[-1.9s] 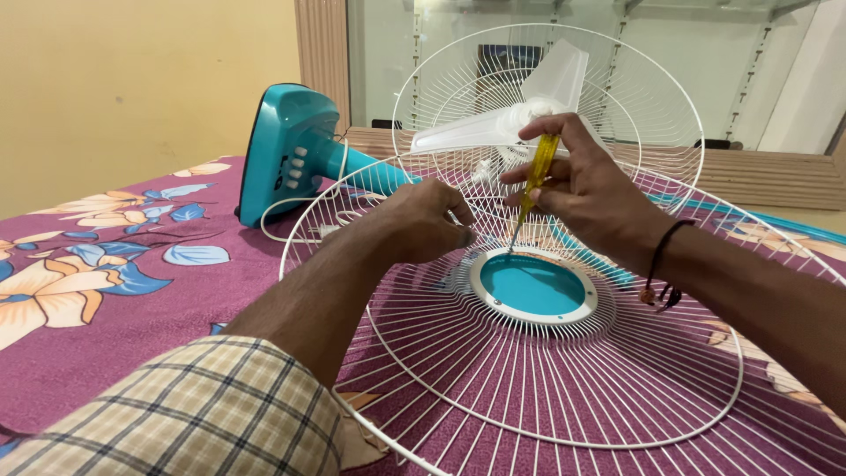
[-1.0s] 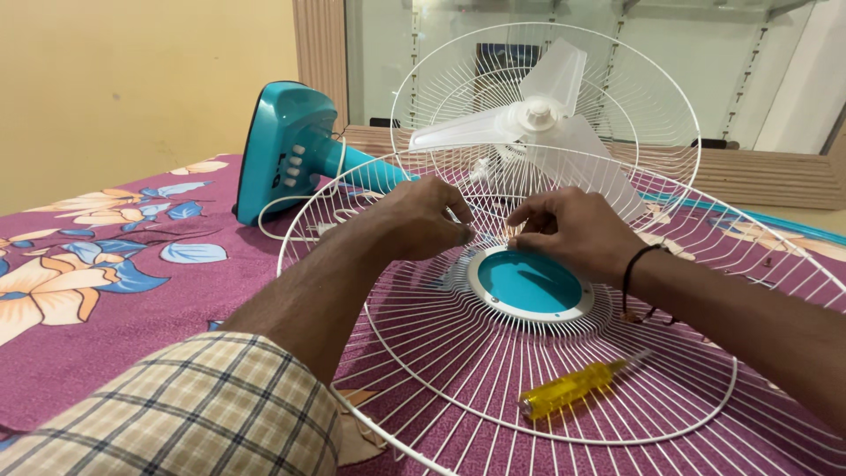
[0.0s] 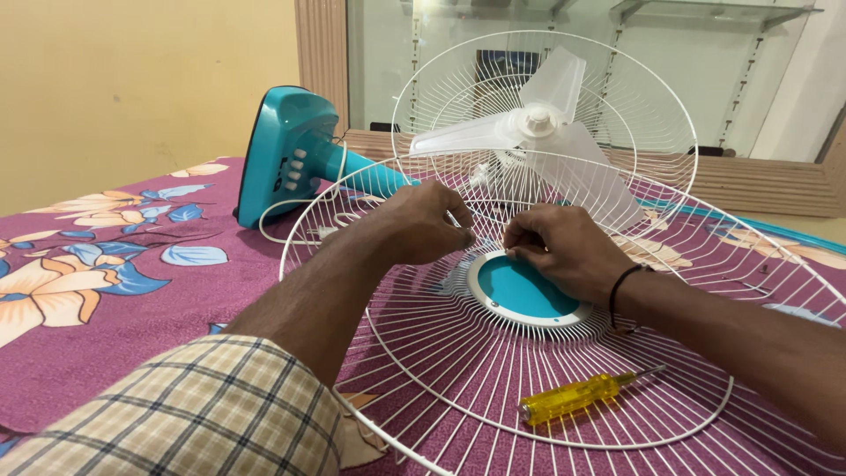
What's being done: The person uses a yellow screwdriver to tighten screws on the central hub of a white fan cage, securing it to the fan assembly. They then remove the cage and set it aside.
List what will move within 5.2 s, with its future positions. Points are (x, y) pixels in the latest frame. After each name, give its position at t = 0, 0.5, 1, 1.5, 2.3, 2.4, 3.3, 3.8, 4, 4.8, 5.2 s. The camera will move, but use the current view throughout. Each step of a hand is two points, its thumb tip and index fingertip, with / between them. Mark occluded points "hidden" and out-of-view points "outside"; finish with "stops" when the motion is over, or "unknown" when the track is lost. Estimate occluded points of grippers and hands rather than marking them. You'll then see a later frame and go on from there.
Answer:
yellow screwdriver: (582, 394) (582, 394) (582, 394) (582, 394) (582, 394) (582, 394) (582, 394) (582, 394) (582, 394) (486, 356) (562, 237)
white wire front fan cage: (529, 290) (531, 288) (524, 284) (528, 298) (505, 290) (506, 287) (506, 292) (503, 293) (504, 293) (505, 289) (501, 285)
small metal screw: (508, 253) (521, 212) (627, 204) (749, 301) outside outside hidden hidden hidden hidden hidden
left hand: (471, 243)/(466, 232) (472, 245)/(469, 230) (467, 223)/(467, 214) (600, 284)/(570, 245) (570, 356)/(573, 308) (578, 355)/(580, 306) (573, 347)/(545, 285) (551, 295)/(534, 266) (519, 223)/(511, 211) (447, 243)/(434, 237) (449, 237)/(440, 235)
right hand: (511, 252)/(506, 245) (527, 215)/(522, 219) (637, 211)/(628, 223) (746, 305)/(746, 310) outside outside (786, 327)/(772, 328) (774, 229)/(764, 217) (626, 232)/(615, 219) (480, 362)/(473, 354) (531, 193)/(523, 198)

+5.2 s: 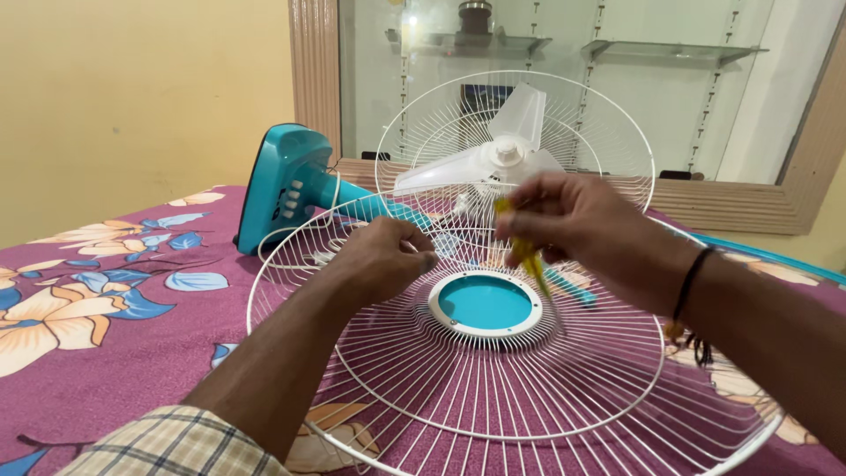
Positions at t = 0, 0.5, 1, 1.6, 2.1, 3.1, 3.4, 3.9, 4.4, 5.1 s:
yellow screwdriver: (529, 258) (510, 170) (510, 242) (497, 256) (490, 259) (478, 257) (468, 257) (454, 259) (516, 227) (491, 258)
left hand: (437, 260)/(428, 259) (416, 271)/(428, 255) (421, 268)/(423, 254) (409, 288)/(420, 267) (407, 283)/(419, 263) (403, 277)/(417, 259) (408, 270)/(416, 252) (402, 252)/(408, 231) (403, 248)/(403, 229) (399, 244)/(399, 222)
right hand: (507, 220)/(501, 224) (520, 127)/(532, 131) (512, 204)/(514, 211) (492, 219)/(499, 225) (484, 225)/(495, 229) (467, 229)/(485, 230) (452, 226)/(466, 221) (447, 235)/(426, 229) (533, 184)/(527, 198) (477, 226)/(499, 229)

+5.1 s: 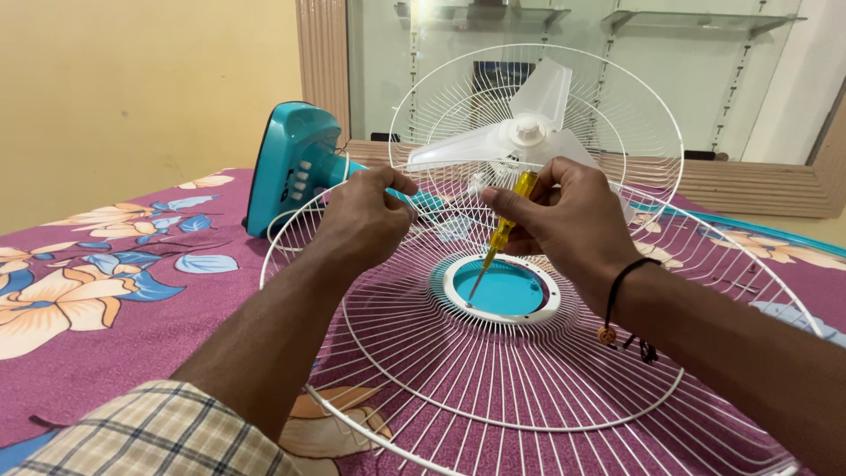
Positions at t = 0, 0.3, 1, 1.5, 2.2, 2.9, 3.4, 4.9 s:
yellow screwdriver: (504, 229) (501, 231) (483, 225) (525, 220) (502, 231) (487, 230) (507, 220) (495, 233)
right hand: (489, 195)/(513, 199) (486, 199)/(509, 207) (482, 199)/(456, 171) (521, 182)/(535, 190) (489, 197)/(512, 201) (473, 205)/(483, 204) (516, 190)/(499, 168) (484, 205)/(498, 207)

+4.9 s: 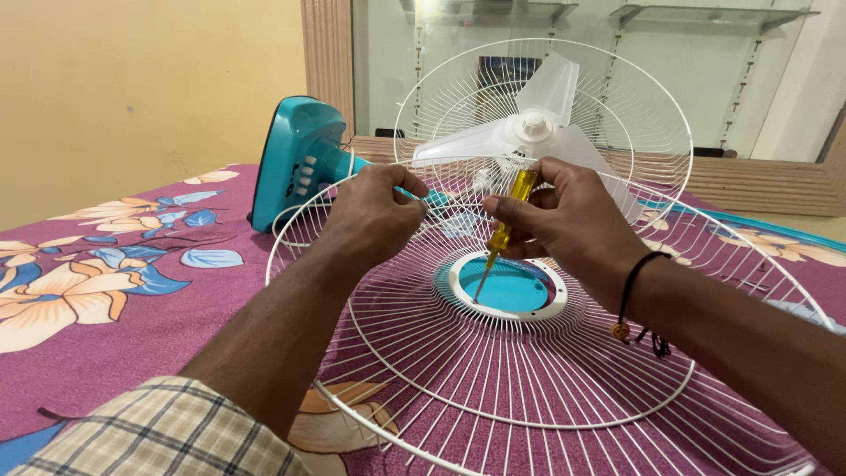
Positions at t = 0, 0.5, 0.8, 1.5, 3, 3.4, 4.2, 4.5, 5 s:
yellow screwdriver: (502, 229) (500, 226) (531, 188) (512, 227) (535, 213) (519, 227) (510, 230) stops
right hand: (491, 200)/(505, 203) (509, 207)/(494, 145) (539, 156)/(545, 146) (498, 191)/(524, 188) (534, 177)/(553, 187) (506, 194)/(528, 196) (495, 197)/(521, 197) (494, 200)/(518, 197) (497, 206)/(496, 182)

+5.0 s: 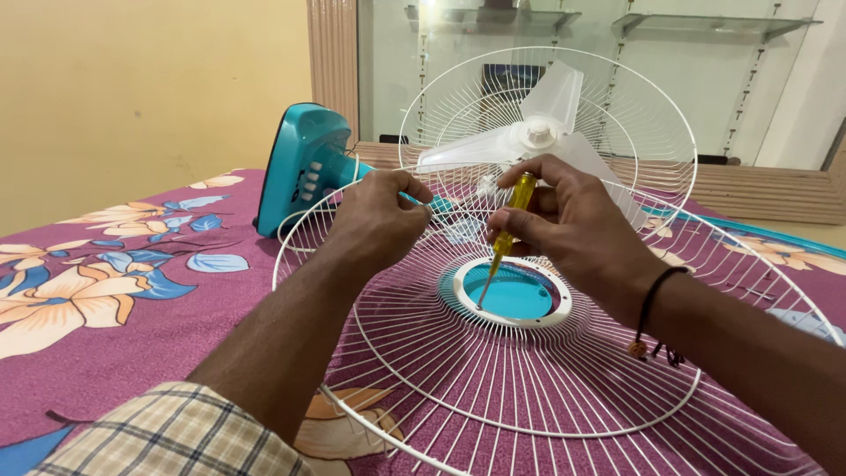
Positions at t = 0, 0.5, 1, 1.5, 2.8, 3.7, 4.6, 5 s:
yellow screwdriver: (508, 233) (524, 220) (520, 219) (510, 232) (540, 219) (509, 240) (518, 201) (515, 236)
right hand: (500, 212)/(499, 188) (528, 194)/(522, 174) (509, 187)/(524, 181) (495, 202)/(518, 198) (528, 186)/(543, 188) (496, 210)/(517, 211) (526, 188)/(526, 145) (500, 211)/(528, 192)

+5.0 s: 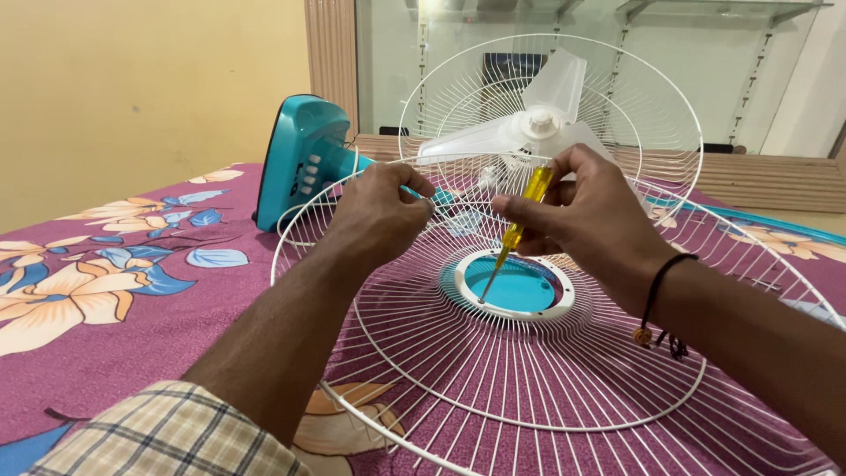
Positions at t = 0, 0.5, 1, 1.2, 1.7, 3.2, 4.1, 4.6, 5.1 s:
yellow screwdriver: (517, 227) (513, 232) (506, 225) (500, 222) (546, 199) hidden hidden hidden hidden
right hand: (501, 202)/(530, 183) (500, 207)/(530, 184) (500, 210)/(501, 179) (502, 213)/(479, 159) (518, 194)/(553, 165) (492, 265)/(500, 260) (477, 303)/(489, 306) (480, 297)/(487, 316) (474, 306)/(484, 319)

